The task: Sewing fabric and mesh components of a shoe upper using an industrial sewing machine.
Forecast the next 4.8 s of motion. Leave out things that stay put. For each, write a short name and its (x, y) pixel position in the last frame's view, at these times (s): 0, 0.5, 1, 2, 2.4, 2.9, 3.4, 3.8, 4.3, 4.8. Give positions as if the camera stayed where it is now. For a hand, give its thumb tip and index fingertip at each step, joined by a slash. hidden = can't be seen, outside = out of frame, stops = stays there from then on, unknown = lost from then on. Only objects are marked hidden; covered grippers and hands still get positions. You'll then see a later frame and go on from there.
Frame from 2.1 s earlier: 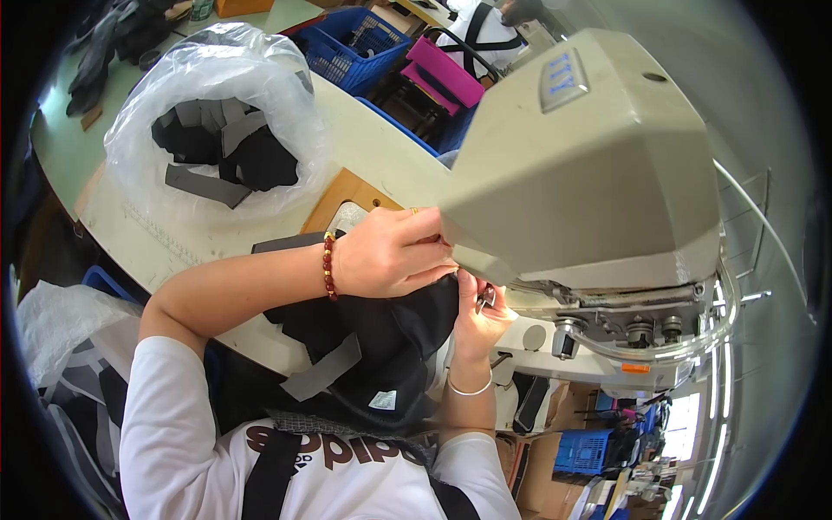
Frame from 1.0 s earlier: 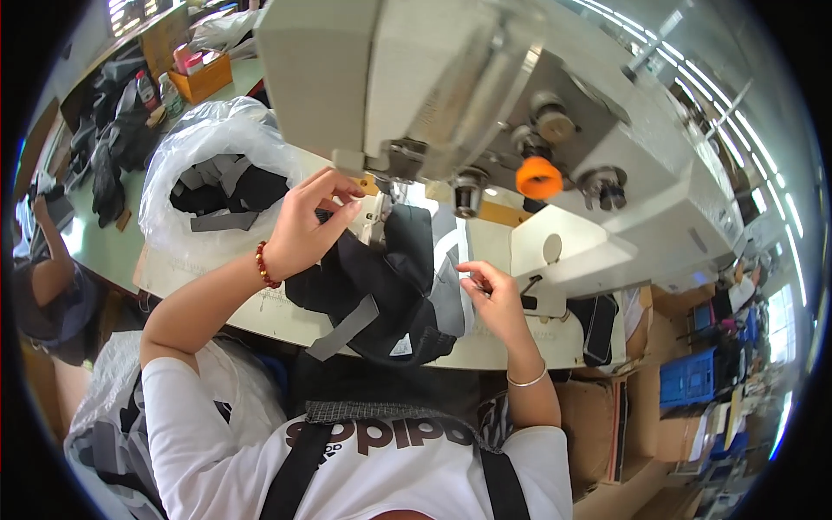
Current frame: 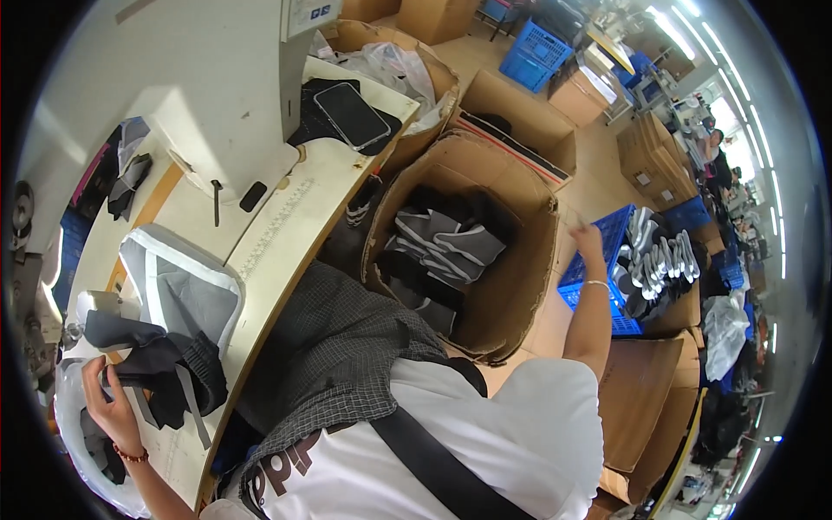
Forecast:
black shoe upper with grey and white mesh: (175, 325) (172, 331) (165, 337) (175, 331) (163, 351) (165, 353) (168, 349) (163, 349) (181, 346) (199, 342)
dark grey fabric strip: (192, 406) (192, 406) (192, 406) (201, 410) (171, 412) (118, 372) (119, 362) (108, 361) (134, 386) (120, 398)
small metal thread snips: (577, 222) (597, 241) (300, 182) (286, 184) stops
left hand: (105, 370)/(99, 361) (108, 367)/(103, 359) (133, 360)/(127, 361) (195, 397)/(187, 377) (184, 403)/(182, 384) (120, 354)/(147, 383) (119, 342)/(142, 375) (124, 358)/(115, 358) (124, 344)/(115, 331) (116, 353)/(109, 351)
right hand: (564, 239)/(567, 241) (589, 243)/(594, 246) (311, 189)/(302, 170) (154, 314)/(133, 311) (149, 321)/(124, 315) (130, 307)/(115, 313) (125, 303)/(102, 317) (124, 298)/(96, 323) (139, 292)/(119, 304) (178, 300)/(160, 288)

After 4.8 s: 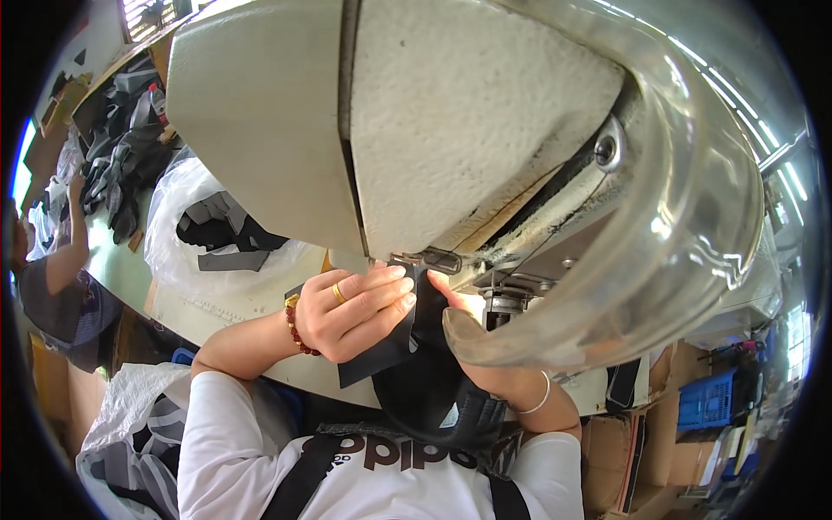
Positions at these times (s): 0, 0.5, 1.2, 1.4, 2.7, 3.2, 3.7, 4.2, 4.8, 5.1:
black shoe upper with grey and white mesh: (435, 374) (428, 379) (425, 383) (427, 384) (429, 371) (425, 372) (424, 372) (419, 365) (427, 357) (425, 356)
left hand: (397, 298)/(404, 296) (387, 297)/(406, 300) (391, 299)/(406, 300) (390, 299)/(406, 298) (397, 303)/(412, 291) (398, 296)/(419, 286) (398, 296)/(417, 286) stops
right hand: (445, 319)/(439, 285) (487, 303)/(440, 294) (489, 303)/(445, 300) (488, 301)/(447, 297) (461, 299)/(444, 273) (460, 301)/(445, 275) (459, 298)/(443, 271) (459, 300)/(444, 273) (752, 359)/(759, 342) (779, 302)/(771, 295)

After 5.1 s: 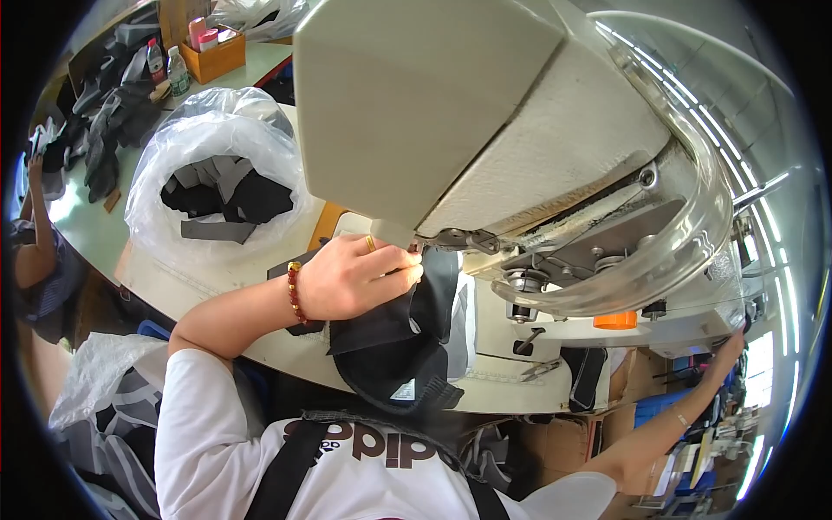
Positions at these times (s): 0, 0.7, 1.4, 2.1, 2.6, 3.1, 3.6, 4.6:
black shoe upper with grey and white mesh: (413, 341) (414, 341) (411, 340) (413, 336) (411, 337) (410, 339) (405, 337) (415, 358)
dark grey fabric strip: (372, 325) (373, 328) (373, 325) (370, 318) (370, 320) (370, 325) (369, 325) (338, 355)
left hand: (400, 284)/(407, 275) (402, 284)/(408, 274) (400, 276)/(412, 269) (396, 272)/(412, 265) (394, 275)/(408, 265) (396, 280)/(407, 274) (390, 281)/(408, 272) (382, 318)/(393, 303)
right hand: (740, 325)/(733, 318) (724, 350)/(729, 341) (504, 351)/(509, 331) (520, 352)/(518, 339) (734, 330)/(725, 323) (731, 333)/(731, 325) (435, 327)/(454, 298) (447, 301)/(437, 273)

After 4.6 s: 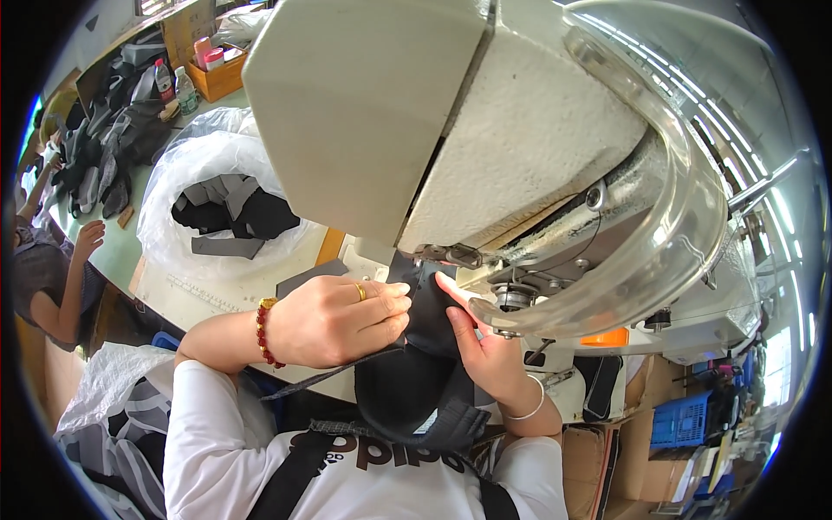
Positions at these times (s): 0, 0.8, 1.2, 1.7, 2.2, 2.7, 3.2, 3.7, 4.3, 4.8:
black shoe upper with grey and white mesh: (419, 370) (420, 359) (414, 352) (431, 370) (446, 369) (446, 364) (442, 363) (423, 363) (444, 361) (444, 353)
dark grey fabric strip: (341, 368) (345, 350) (309, 295) (320, 287) (366, 385) (376, 380) (397, 349) (385, 281) (378, 350) (375, 350)
left hand: (385, 332)/(394, 317) (397, 308)/(401, 295) (390, 300)/(404, 285) (376, 320)/(396, 307) (380, 332)/(390, 324) (390, 316)/(398, 309) (390, 309)/(408, 297) (385, 299)/(396, 280) (373, 318)/(402, 303) (379, 315)/(407, 303)
right hand: (453, 313)/(442, 286) (457, 309)/(460, 302) (454, 318)/(451, 300) (452, 300)/(455, 296) (462, 301)/(465, 291) (469, 296)/(472, 270) (476, 298)/(479, 268) (479, 301)/(478, 267) (473, 302)/(449, 294) (487, 302)/(458, 286)

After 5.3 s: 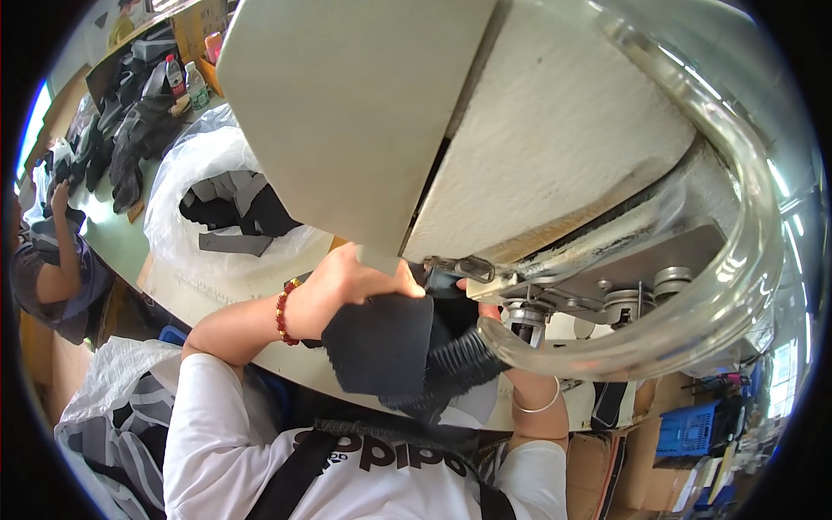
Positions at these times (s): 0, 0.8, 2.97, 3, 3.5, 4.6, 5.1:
black shoe upper with grey and white mesh: (455, 351) (470, 344) (439, 334) (440, 333) (444, 324) (435, 345) (441, 341)
dark grey fabric strip: (380, 342) (399, 339) (381, 353) (380, 353) (391, 341) (376, 333) (379, 322)
left hand: (390, 306)/(417, 288) (396, 326)/(413, 297) (381, 332)/(414, 304) (380, 332)/(414, 304) (383, 308)/(414, 287) (376, 323)/(406, 303) (380, 313)/(406, 293)
right hand: (503, 299)/(482, 283) (500, 305)/(490, 290) (462, 359)/(468, 357) (463, 360)/(468, 357) (480, 347)/(480, 343) (476, 351)/(470, 338) (486, 354)/(492, 356)

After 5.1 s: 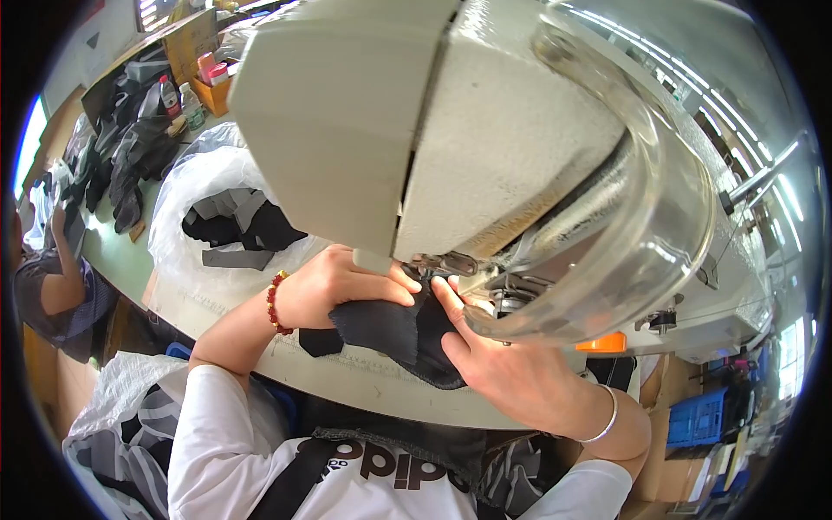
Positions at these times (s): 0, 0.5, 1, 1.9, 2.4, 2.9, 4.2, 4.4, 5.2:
black shoe upper with grey and white mesh: (439, 341) (448, 326) (463, 329) (415, 327) (409, 321) (417, 330) (426, 325) (431, 318) (431, 314)
dark grey fabric strip: (378, 325) (385, 317) (389, 314) (363, 262) (374, 292) (380, 313) (391, 307) (400, 317) (399, 304)
left hand: (379, 317)/(403, 297) (386, 307)/(408, 289) (385, 301)/(413, 280) (377, 284)/(399, 271) (368, 296)/(397, 284) (370, 309)/(401, 290) (368, 315)/(387, 306) (369, 322)/(384, 321) (370, 301)/(392, 298)
right hand: (484, 352)/(490, 353) (508, 332)/(487, 319) (429, 393)/(407, 356) (445, 350)/(454, 366) (438, 348)/(444, 368) (469, 344)/(476, 349) (448, 332)/(439, 322) (445, 333)/(436, 321) (449, 305)/(436, 297)

